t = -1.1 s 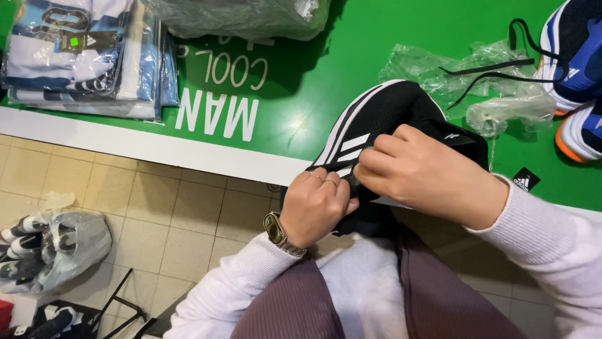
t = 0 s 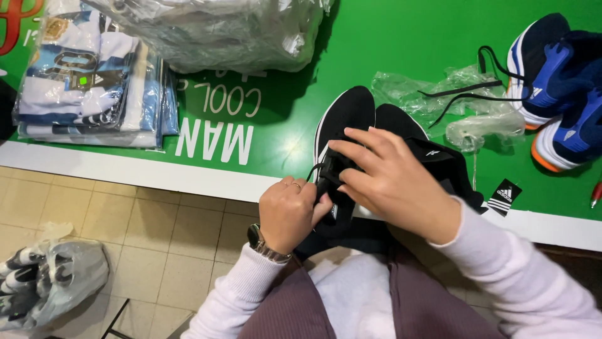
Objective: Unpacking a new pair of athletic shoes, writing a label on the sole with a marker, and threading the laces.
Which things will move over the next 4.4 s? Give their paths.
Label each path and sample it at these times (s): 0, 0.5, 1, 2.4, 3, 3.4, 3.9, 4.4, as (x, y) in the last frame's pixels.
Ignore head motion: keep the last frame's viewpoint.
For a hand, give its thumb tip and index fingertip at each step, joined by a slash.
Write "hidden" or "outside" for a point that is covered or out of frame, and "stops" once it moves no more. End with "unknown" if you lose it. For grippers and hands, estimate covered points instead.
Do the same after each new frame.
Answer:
black sneaker with white stripes: (342, 155) (331, 174) (331, 173) (334, 172) (344, 163) (340, 165) (336, 167) (334, 167)
black shoelace: (325, 168) (327, 169) (321, 173) (330, 163) (349, 167) (340, 155) stops
left hand: (327, 196)/(310, 201) (322, 194)/(307, 205) (324, 196)/(309, 206) (303, 153)/(315, 144) (342, 167)/(340, 156) (334, 177)/(331, 172) (334, 179)/(334, 170) (335, 177)/(335, 169)
right hand: (344, 191)/(342, 176) (345, 191)/(348, 183) (330, 190)/(332, 185) (356, 163)/(350, 147) (368, 176)/(368, 168) (359, 174)/(353, 168) (355, 175)/(358, 167) (357, 174)/(358, 167)

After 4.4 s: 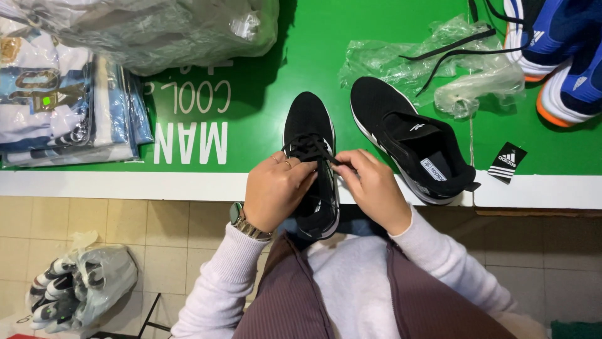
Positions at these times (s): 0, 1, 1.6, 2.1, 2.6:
black sneaker with white stripes: (311, 164) (311, 163) (314, 165) (321, 167) (327, 188)
black shoelace: (314, 150) (314, 148) (315, 150) (318, 147) (319, 167)
left hand: (314, 174)/(313, 165) (313, 173)/(314, 164) (314, 174)/(314, 165) (319, 175)/(317, 170) (311, 222)/(315, 215)
right hand: (339, 167)/(339, 159) (339, 164)/(341, 156) (338, 168)/(339, 160) (330, 179)/(332, 160) (332, 185)/(339, 156)

